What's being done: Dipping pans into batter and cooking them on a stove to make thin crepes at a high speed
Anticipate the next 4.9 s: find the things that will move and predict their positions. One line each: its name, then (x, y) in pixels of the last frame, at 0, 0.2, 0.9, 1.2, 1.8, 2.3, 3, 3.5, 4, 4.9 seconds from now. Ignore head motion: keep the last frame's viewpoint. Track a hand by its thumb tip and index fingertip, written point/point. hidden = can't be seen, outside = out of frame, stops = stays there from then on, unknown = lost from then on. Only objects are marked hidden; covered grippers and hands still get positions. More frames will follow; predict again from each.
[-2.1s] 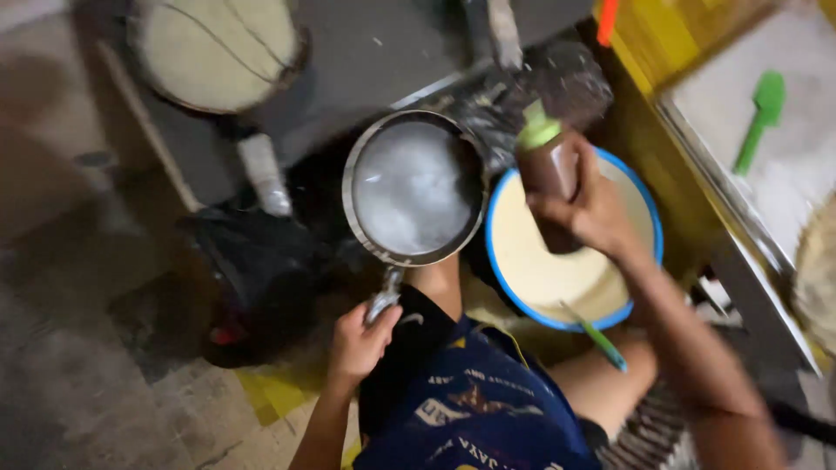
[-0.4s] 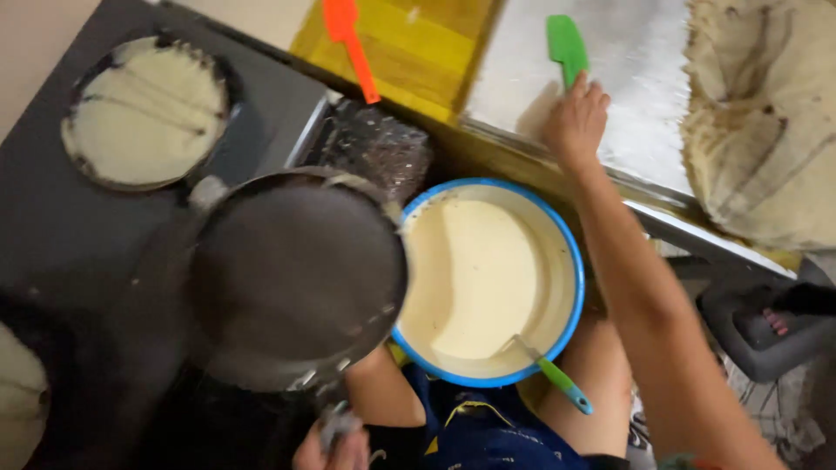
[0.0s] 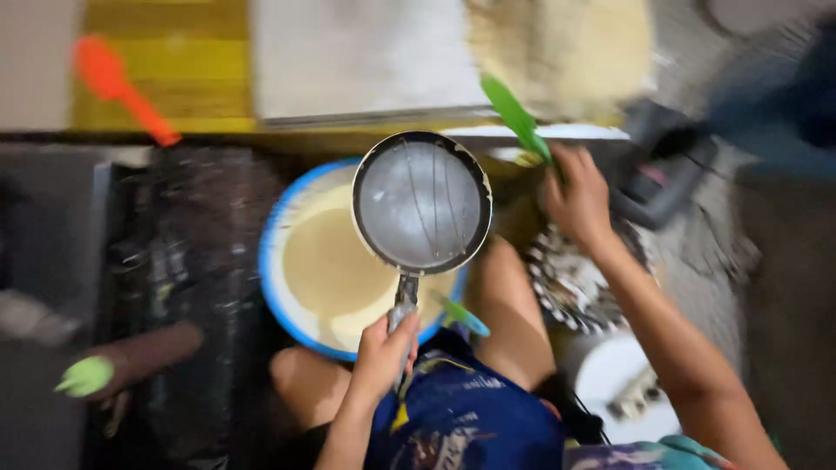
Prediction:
small frying pan with wrapped handle: (422, 204) (559, 237) (639, 290) (638, 294) (629, 286) (628, 307) (281, 321) (303, 333) (313, 330) (297, 292)
green silicone spatula: (517, 120) (632, 275) (703, 307) (745, 318) (698, 341) (722, 282) (329, 85) (329, 99) stops
ladle with green handle: (457, 313) (457, 313) (457, 313) (457, 313) (457, 313) (457, 313) (457, 313) (453, 304) (460, 270) (349, 286)
left hand: (415, 316)/(413, 333) (515, 317)/(505, 334) (582, 343)/(564, 358) (578, 341)/(563, 358) (579, 343)/(564, 356) (585, 365)/(565, 373) (351, 432)/(348, 449) (348, 427)/(351, 436) (316, 419)/(300, 438) (323, 379)/(350, 387)
right hand: (552, 174)/(547, 146) (639, 308)/(634, 292) (678, 334)/(686, 322) (712, 349)/(719, 336) (693, 378)/(692, 363) (698, 314)/(702, 300) (392, 122)/(369, 87) (470, 296)/(487, 305) (526, 277)/(531, 250) (457, 312)/(429, 289)

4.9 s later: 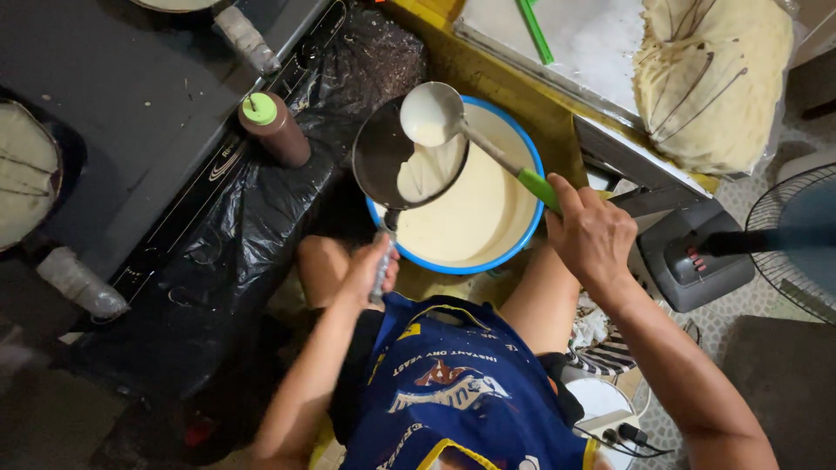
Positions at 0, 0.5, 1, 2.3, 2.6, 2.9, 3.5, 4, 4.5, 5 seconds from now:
small frying pan with wrapped handle: (410, 153) (468, 160) (485, 192) (477, 193) (462, 191) (438, 172) (402, 179) (397, 207) (320, 31) outside
small frying pan with wrapped handle: (176, 5) (176, 5) (176, 5) (176, 5) (176, 5) (176, 5) (176, 5) (176, 5) outside (575, 8)
ladle with green handle: (486, 148) (488, 185) (530, 179) (505, 245) (491, 257) (485, 258) hidden hidden (504, 270) (504, 270)
thin crepe with chocolate lines: (176, 4) (176, 4) (176, 4) (176, 4) (176, 4) (176, 4) (176, 4) (176, 4) outside (568, 28)
left hand: (386, 234)/(396, 258) (432, 216)/(435, 242) (434, 265)/(425, 279) (394, 252)/(388, 249) (382, 249)/(384, 260) (385, 245)/(380, 255) (408, 257)/(405, 283) (401, 280)/(399, 299) (358, 112)/(376, 156) (256, 22)/(280, 32)
right hand: (553, 214)/(553, 176) (550, 246)/(554, 216) (570, 246)/(581, 224) (532, 273)/(525, 254) (517, 278)/(508, 260) (488, 278)/(499, 237) (230, 216)/(241, 222) (274, 18)/(282, 20) outside (616, 155)/(578, 134)

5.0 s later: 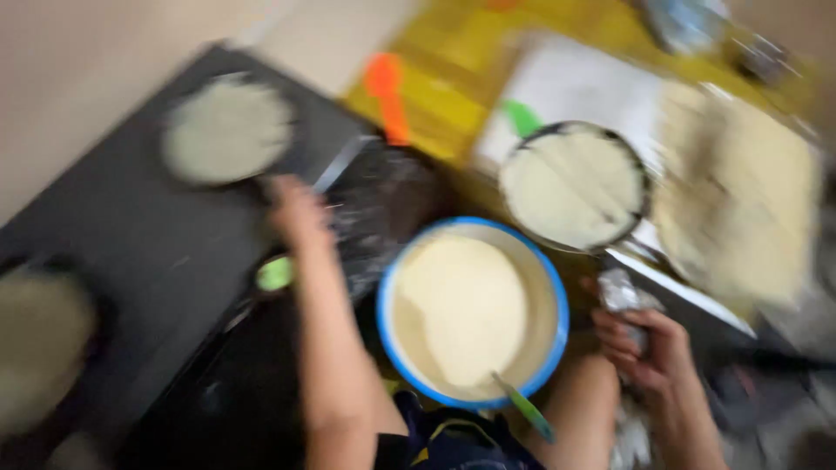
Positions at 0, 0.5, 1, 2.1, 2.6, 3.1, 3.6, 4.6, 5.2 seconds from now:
small frying pan with wrapped handle: (229, 131) (229, 154) stops
small frying pan with wrapped handle: (575, 187) (775, 138) (751, 144) (276, 368) (488, 373) (430, 349) (120, 432) (440, 322) (414, 303)
chocolate squeeze bottle with green cap: (273, 275) (273, 275) (273, 275) (408, 287) (550, 406) (537, 363) (289, 291) stops
ladle with green handle: (521, 403) (521, 403) (521, 403) (521, 403) (521, 403) (521, 403) (533, 393) (559, 368) (502, 321)
thin crepe with chocolate lines: (572, 187) (727, 218) stops
left hand: (281, 180)/(302, 185) (320, 252)/(376, 250) (391, 347)/(414, 347) outside (463, 449)/(454, 462) (415, 446)/(411, 463) outside (402, 397)/(377, 396) (393, 369)/(397, 393)
right hand: (631, 319)/(590, 288) (767, 254)/(802, 220) (778, 235)/(806, 195) (412, 291)/(428, 263) (545, 430)/(543, 380) (510, 360)/(548, 330) (283, 322)/(304, 258) (626, 400)/(633, 375) (579, 375)/(573, 345)

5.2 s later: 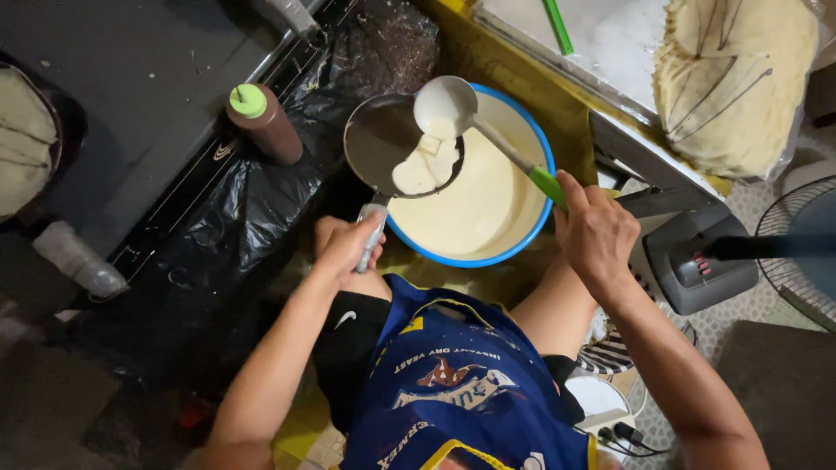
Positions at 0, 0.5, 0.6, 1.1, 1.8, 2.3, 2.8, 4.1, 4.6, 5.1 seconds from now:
small frying pan with wrapped handle: (404, 146) (419, 128) (436, 125) (477, 193) (522, 181) (446, 171) (473, 190) outside outside outside
small frying pan with wrapped handle: (23, 144) (23, 144) (23, 144) (23, 144) (23, 144) (23, 144) (23, 144) (265, 1) (772, 23) (748, 23)
ladle with green handle: (496, 144) (495, 171) (492, 183) (511, 191) (527, 169) (557, 171) (507, 248) (523, 264) stops
thin crepe with chocolate lines: (22, 144) (22, 144) (22, 144) (22, 144) (22, 144) (22, 144) (22, 144) (238, 4) (763, 24) (719, 90)
left hand: (380, 214)/(383, 240) (426, 240)/(429, 251) (427, 229)/(433, 248) (442, 251)/(427, 262) (463, 282)/(462, 291) (406, 252)/(380, 252) (391, 252)/(382, 232) (68, 236)/(112, 235) unknown
right hand: (561, 208)/(561, 172) (581, 243)/(570, 208) (576, 253)/(565, 218) (562, 251)/(565, 228) (601, 242)/(594, 209) (590, 234)/(603, 214) (530, 268)/(527, 269) (378, 127)/(361, 151) (708, 145)/(728, 127) (741, 137)/(781, 91)

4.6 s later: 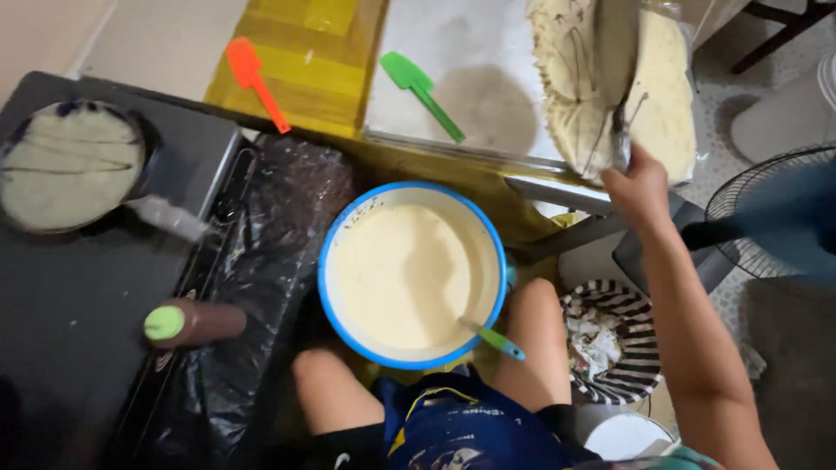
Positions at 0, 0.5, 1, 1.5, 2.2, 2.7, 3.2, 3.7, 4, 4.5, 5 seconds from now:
small frying pan with wrapped handle: (617, 52) (602, 48) (210, 230) (110, 466) (405, 309) (300, 317) (219, 358) (520, 309) (627, 348) (424, 283) (345, 315)
chocolate squeeze bottle with green cap: (193, 322) (193, 322) (186, 316) (178, 308) (453, 357) (367, 276) (212, 286) stops
ladle with green handle: (491, 337) (491, 337) (491, 337) (491, 337) (491, 337) (491, 337) (491, 337) (491, 337) (491, 337) (491, 337) (480, 318)
thin crepe with chocolate lines: (606, 59) (610, 125) stops
right hand: (606, 175)/(618, 154) (642, 147)/(654, 100) (390, 297)/(368, 339) (187, 341)/(197, 266) (450, 349)/(453, 313) (367, 283)/(404, 233) (269, 264)/(261, 215) (514, 272)/(511, 231) (704, 269)/(703, 262) (609, 302)/(617, 287) (491, 328)/(498, 296)

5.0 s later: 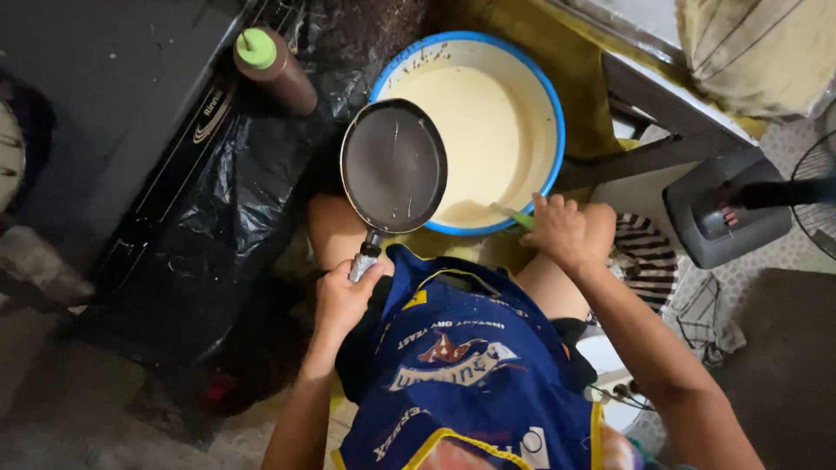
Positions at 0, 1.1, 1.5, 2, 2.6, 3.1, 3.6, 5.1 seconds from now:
small frying pan with wrapped handle: (393, 166) (446, 124) (414, 105) (437, 69) (500, 169) (530, 155) (531, 150) (459, 137)
ladle with green handle: (517, 217) (514, 147) (517, 93) (505, 133) (539, 167) (576, 153) (598, 128) (509, 214)
left hand: (380, 265)/(366, 277) (406, 195)/(401, 213) (385, 187)/(392, 210) (440, 201)/(436, 221) (459, 229)/(437, 245) (465, 250)/(455, 260) (466, 244)/(463, 259) (390, 223)/(376, 210)
right hand: (524, 230)/(541, 202) (583, 205)/(588, 172) (585, 166)/(585, 121) (602, 204)/(590, 168) (589, 231)/(598, 202) (639, 225)/(650, 192) (652, 218)/(663, 180) (531, 233)/(532, 225)

